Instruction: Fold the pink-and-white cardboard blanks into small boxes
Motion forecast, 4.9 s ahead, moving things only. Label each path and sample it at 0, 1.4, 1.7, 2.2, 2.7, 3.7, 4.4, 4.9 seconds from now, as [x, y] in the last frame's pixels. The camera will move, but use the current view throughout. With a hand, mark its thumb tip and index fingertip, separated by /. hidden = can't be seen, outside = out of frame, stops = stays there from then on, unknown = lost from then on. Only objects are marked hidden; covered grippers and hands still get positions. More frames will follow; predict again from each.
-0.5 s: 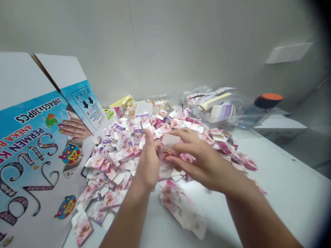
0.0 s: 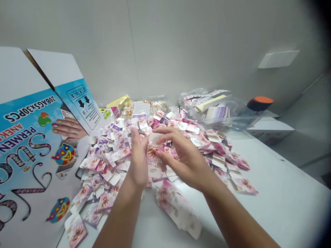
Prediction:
pink-and-white cardboard box blank: [173, 203] hidden [174, 161] [158, 154] [160, 159] [160, 159] [162, 142] hidden
left hand: [141, 134]/[148, 131] [143, 133]/[128, 123] [149, 131]/[149, 138] [141, 130]/[168, 135] [153, 135]/[165, 154] [145, 130]/[169, 140] [142, 129]/[145, 131] [117, 127]/[130, 126]
right hand: [158, 153]/[154, 146] [165, 195]/[159, 188] [174, 160]/[172, 164] [161, 158]/[154, 147] [161, 162]/[163, 171] [161, 148]/[159, 142] [164, 141]/[165, 135] [164, 202]/[163, 199]

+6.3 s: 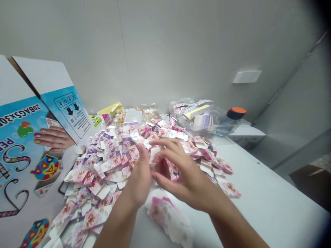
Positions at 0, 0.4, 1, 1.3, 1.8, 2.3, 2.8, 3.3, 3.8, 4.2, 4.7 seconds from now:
pink-and-white cardboard box blank: [156, 164] [162, 164] [154, 168] [158, 169] [122, 141] hidden hidden hidden hidden hidden hidden
pink-and-white cardboard box blank: hidden hidden [168, 213] [168, 213] [168, 213] hidden hidden hidden [160, 170] [143, 157] [154, 163]
right hand: [156, 176]/[155, 171] [157, 172]/[157, 174] [152, 165]/[149, 162] [158, 162]/[156, 163] [150, 161]/[148, 153] [151, 212]/[148, 211] [155, 204]/[154, 210] [153, 198]/[151, 206] [164, 158]/[170, 176] [151, 176]/[144, 160] [157, 178]/[166, 177]

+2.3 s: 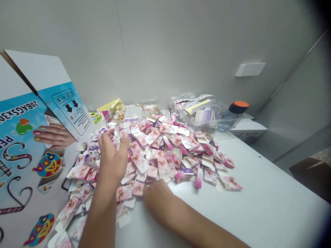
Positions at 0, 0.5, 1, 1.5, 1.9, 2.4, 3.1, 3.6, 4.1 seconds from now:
pink-and-white cardboard box blank: hidden hidden hidden [163, 165] [145, 153] [157, 158] [154, 160] [149, 163] [149, 164]
left hand: [126, 134]/[115, 130] [126, 133]/[121, 132] [124, 132]/[122, 132] [157, 144]/[170, 152] [134, 137]/[145, 134] [164, 152]/[159, 167] [154, 148]/[160, 161] [145, 142]/[155, 140] [139, 136]/[161, 142]
right hand: [154, 206]/[151, 205] [157, 198]/[156, 204] [156, 192]/[154, 200] [167, 152]/[174, 171] [154, 171]/[147, 155] [160, 173]/[170, 172] [161, 161]/[153, 155] [160, 159]/[156, 142] [157, 157]/[155, 160]

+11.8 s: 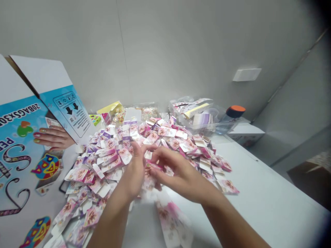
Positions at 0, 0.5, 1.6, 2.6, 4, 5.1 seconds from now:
pink-and-white cardboard box blank: [169, 220] [169, 220] [157, 165] [153, 164] [146, 171] hidden
pink-and-white cardboard box blank: hidden hidden [167, 212] [167, 212] [167, 212] [155, 164]
left hand: [135, 144]/[157, 147] [132, 141]/[126, 134] [150, 145]/[166, 150] [146, 152]/[149, 149] [140, 145]/[156, 147] [142, 145]/[145, 148]
right hand: [153, 170]/[155, 170] [153, 184]/[156, 180] [154, 163]/[158, 161] [158, 160]/[161, 159] [148, 173]/[148, 174] [156, 179]/[161, 175]

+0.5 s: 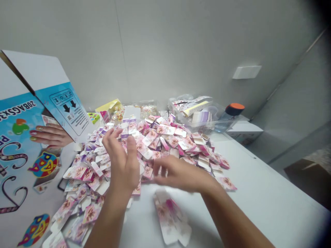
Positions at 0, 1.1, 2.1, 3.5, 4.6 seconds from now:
pink-and-white cardboard box blank: [168, 216] [155, 163] [150, 162] [143, 168] hidden
pink-and-white cardboard box blank: hidden [164, 209] [164, 209] [164, 209] [153, 162]
left hand: [130, 139]/[124, 132] [147, 143]/[164, 148] [144, 150]/[147, 147] [138, 143]/[154, 145] [140, 142]/[143, 146]
right hand: [151, 181]/[154, 178] [152, 161]/[156, 158] [156, 158]/[159, 156] [145, 171]/[145, 172] [154, 177]/[159, 173]

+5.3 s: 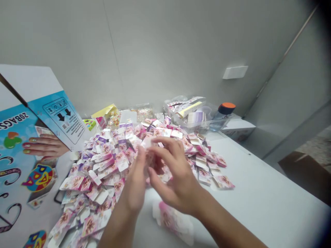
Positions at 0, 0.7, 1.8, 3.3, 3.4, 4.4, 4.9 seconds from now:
pink-and-white cardboard box blank: [150, 157] [147, 161] [147, 171] hidden hidden hidden hidden
pink-and-white cardboard box blank: [172, 219] [172, 219] [172, 219] hidden hidden [164, 165] [160, 170]
left hand: [141, 148]/[157, 150] [139, 145]/[150, 144] [141, 145]/[157, 154] [141, 150]/[133, 145] [142, 150]/[134, 145] [169, 176]/[165, 187] [152, 163]/[150, 180]
right hand: [154, 170]/[147, 153] [149, 167]/[149, 152] [151, 163]/[149, 165] [155, 200]/[150, 201] [159, 194]/[153, 192] [169, 151]/[172, 157] [169, 170]/[165, 165]

